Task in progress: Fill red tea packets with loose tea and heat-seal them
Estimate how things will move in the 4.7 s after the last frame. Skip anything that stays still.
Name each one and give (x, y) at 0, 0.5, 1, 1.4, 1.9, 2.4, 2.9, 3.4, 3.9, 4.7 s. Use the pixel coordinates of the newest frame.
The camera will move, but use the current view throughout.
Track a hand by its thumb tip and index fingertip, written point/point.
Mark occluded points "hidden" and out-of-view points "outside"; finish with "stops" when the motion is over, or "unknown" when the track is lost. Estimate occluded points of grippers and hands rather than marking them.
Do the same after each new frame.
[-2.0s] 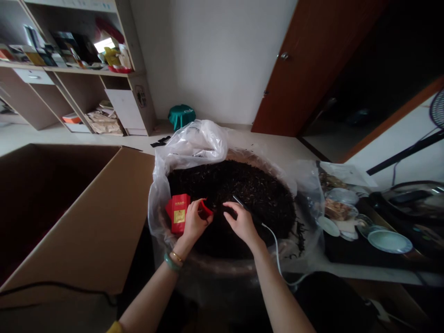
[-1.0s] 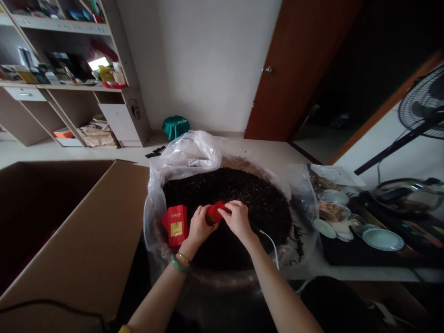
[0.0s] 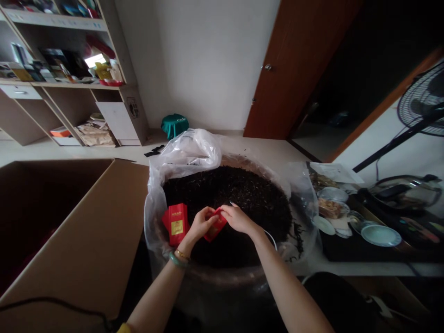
red tea packet with gold label: (214, 228) (210, 235) (209, 230) (213, 231) (213, 228) (212, 230) (213, 233) stops
black corded handheld heat sealer: (240, 209) (240, 209) (240, 209) (240, 209) (237, 212) (236, 206) (222, 215) stops
left hand: (220, 215)/(216, 214) (218, 215)/(213, 211) (211, 208)/(208, 203) (220, 216)/(218, 218) (222, 221)/(220, 217) (223, 223)/(221, 220) (222, 222)/(220, 219) (220, 216)/(219, 213) (224, 225)/(220, 222) (222, 220)/(219, 218)
right hand: (221, 211)/(217, 217) (222, 218)/(215, 216) (218, 214)/(219, 214) (220, 214)/(221, 216) (233, 216)/(232, 205) (235, 214)/(234, 203) (225, 219)/(220, 212) stops

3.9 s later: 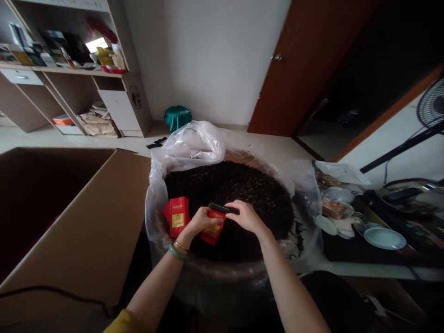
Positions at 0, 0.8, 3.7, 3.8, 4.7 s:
red tea packet with gold label: (178, 217) (178, 217) (211, 203) (216, 208) (222, 214)
black corded handheld heat sealer: (225, 210) (225, 210) (252, 216) stops
right hand: (227, 215)/(223, 207) (226, 215)/(222, 206) (226, 193)/(225, 194) (232, 198)/(232, 200) (227, 209)/(226, 211)

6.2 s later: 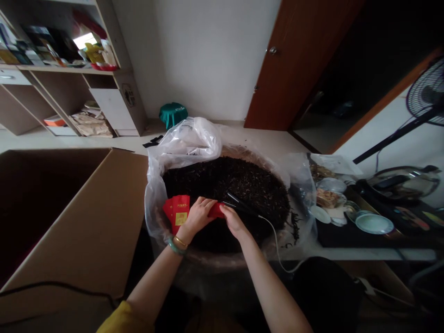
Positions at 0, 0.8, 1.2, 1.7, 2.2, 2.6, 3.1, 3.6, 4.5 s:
red tea packet with gold label: (214, 210) (211, 208) (210, 204) (207, 202) (207, 203) (207, 204) (207, 205) (205, 207) hidden
left hand: (214, 216)/(218, 201) (210, 214)/(214, 200) (209, 210)/(210, 196) (207, 208)/(206, 194) (209, 209)/(207, 195) (211, 209)/(208, 191) (213, 211)/(210, 197) (204, 206)/(209, 203) (207, 203)/(211, 199)
right hand: (219, 204)/(213, 206) (217, 200)/(206, 207) (224, 202)/(221, 202) (215, 236)/(203, 218) (227, 208)/(224, 203) (217, 200)/(218, 195) (213, 194)/(213, 188) (212, 191)/(209, 188) (211, 206)/(207, 186)

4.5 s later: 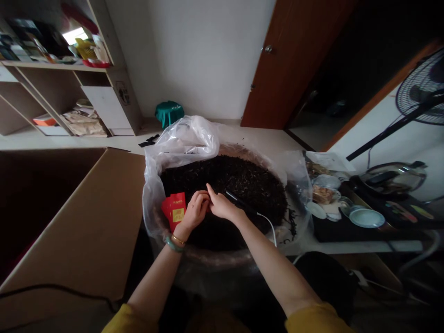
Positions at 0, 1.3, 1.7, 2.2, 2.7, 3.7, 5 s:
left hand: (206, 201)/(210, 198) (209, 207)/(207, 196) (209, 206)/(205, 194) (206, 200)/(199, 189) (207, 200)/(200, 188) (208, 203)/(203, 191) unknown
right hand: (210, 204)/(206, 185) (221, 192)/(223, 175) (209, 190)/(207, 187) (208, 211)/(204, 203) (207, 233)/(197, 217) (216, 188)/(212, 182) (208, 205)/(204, 205)

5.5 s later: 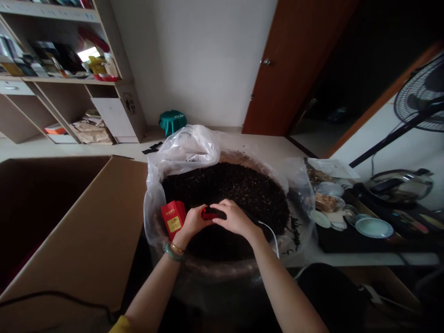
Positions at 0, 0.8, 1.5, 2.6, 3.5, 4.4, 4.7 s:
red tea packet with gold label: (209, 215) (211, 216) (214, 218) (208, 219) (206, 219) (205, 225) (206, 225)
black corded handheld heat sealer: (248, 216) (248, 216) (248, 216) (238, 207) (234, 205) (218, 209) (220, 210)
left hand: (215, 220)/(209, 210) (208, 214)/(208, 215) (211, 211)/(210, 207) (216, 216)/(214, 213) (217, 217)/(214, 214) (217, 220)/(215, 219) (218, 221)/(216, 218)
right hand: (217, 216)/(211, 206) (214, 218)/(212, 216) (217, 210)/(217, 203) (231, 208)/(231, 199) (232, 211)/(235, 203) (214, 215)/(214, 205) (217, 216)/(215, 208)

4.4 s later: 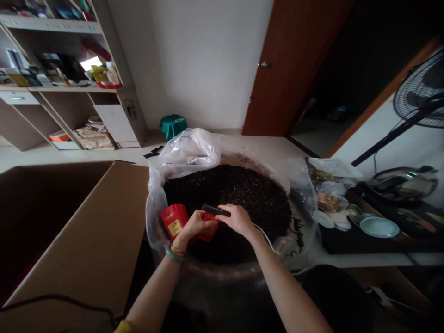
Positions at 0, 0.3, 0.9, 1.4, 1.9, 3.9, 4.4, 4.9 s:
red tea packet with gold label: (173, 224) (173, 224) (173, 224) (173, 224) (173, 224) (189, 208) (217, 215) (213, 221)
black corded handheld heat sealer: (219, 212) (221, 213) (219, 214) (222, 211) (235, 210) (239, 218) stops
left hand: (219, 222)/(217, 221) (220, 224)/(218, 221) (213, 212)/(211, 213) (217, 216)/(215, 207) (211, 209)/(211, 213) (213, 220)/(214, 218) (214, 214)/(212, 212) (211, 219)/(207, 220)
right hand: (216, 217)/(215, 208) (219, 219)/(217, 211) (217, 218)/(215, 210) (218, 217)/(217, 207) (227, 210)/(227, 204) (198, 196)/(199, 198) (230, 211)/(230, 205) (225, 217)/(226, 217)

